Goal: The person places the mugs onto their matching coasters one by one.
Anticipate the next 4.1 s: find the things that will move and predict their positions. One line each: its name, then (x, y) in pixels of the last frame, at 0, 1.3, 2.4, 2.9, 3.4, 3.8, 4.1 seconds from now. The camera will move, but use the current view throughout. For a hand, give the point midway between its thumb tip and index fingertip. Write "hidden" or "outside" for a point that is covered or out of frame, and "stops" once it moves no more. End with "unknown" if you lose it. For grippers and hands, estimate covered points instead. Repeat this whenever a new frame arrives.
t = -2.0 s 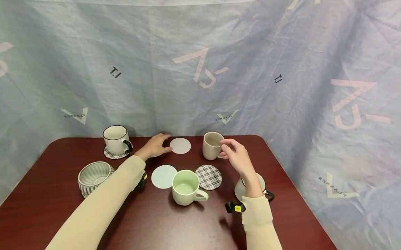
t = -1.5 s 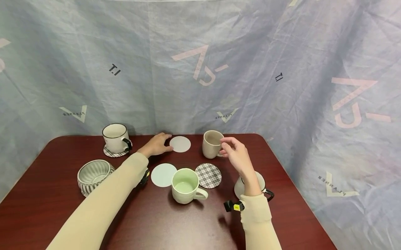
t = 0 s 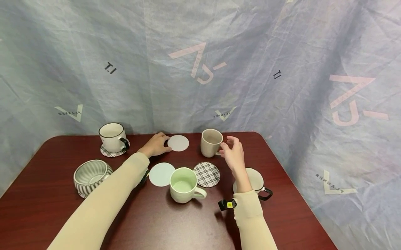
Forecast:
beige mug: (211, 143) (211, 143) (211, 143) (211, 143) (210, 143) (205, 139) (199, 137)
right hand: (225, 140) (225, 144) (221, 149) (220, 150) (219, 149) (215, 146) (211, 143)

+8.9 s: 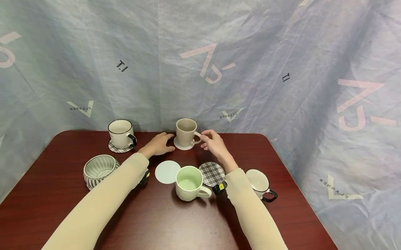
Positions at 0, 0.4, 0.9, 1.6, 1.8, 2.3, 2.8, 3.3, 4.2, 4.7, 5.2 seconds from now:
left hand: (174, 141) (171, 143) (169, 149) (166, 159) (164, 161) (161, 164) (161, 165) (161, 166) (161, 169) (159, 169) (159, 171)
right hand: (202, 135) (201, 137) (203, 145) (206, 158) (205, 160) (205, 162) (206, 162) (205, 163) (206, 165) (206, 167) (205, 169)

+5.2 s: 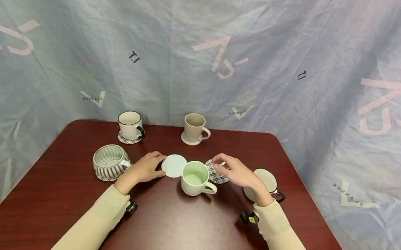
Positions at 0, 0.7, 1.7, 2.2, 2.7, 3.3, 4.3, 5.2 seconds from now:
light green mug: (195, 178) (195, 178) (195, 178) (195, 178) (193, 177) (191, 175) (187, 161) (181, 156)
right hand: (213, 166) (213, 177) (210, 189) (210, 190) (210, 188) (210, 181) (206, 169) (197, 164)

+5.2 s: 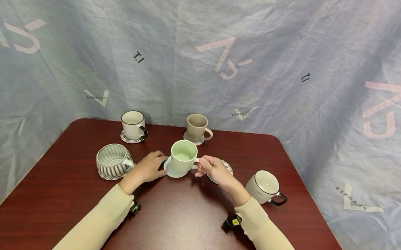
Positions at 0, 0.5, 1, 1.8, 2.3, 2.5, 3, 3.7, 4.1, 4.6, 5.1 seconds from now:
right hand: (200, 165) (196, 163) (194, 163) (193, 163) (193, 164) (193, 164) (193, 166) (192, 163) (195, 161) (202, 161) (222, 160)

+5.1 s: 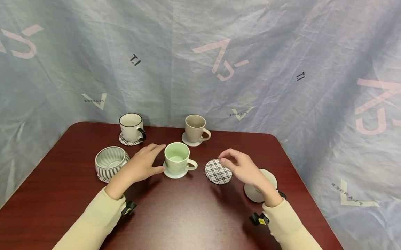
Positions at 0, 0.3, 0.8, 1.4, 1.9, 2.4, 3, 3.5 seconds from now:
left hand: (165, 157) (173, 156) (193, 161) (212, 167) (212, 169) (210, 171) (209, 173) (208, 174)
right hand: (220, 160) (234, 159) (251, 162) (266, 165) (270, 167) (273, 170) (277, 174) (281, 181)

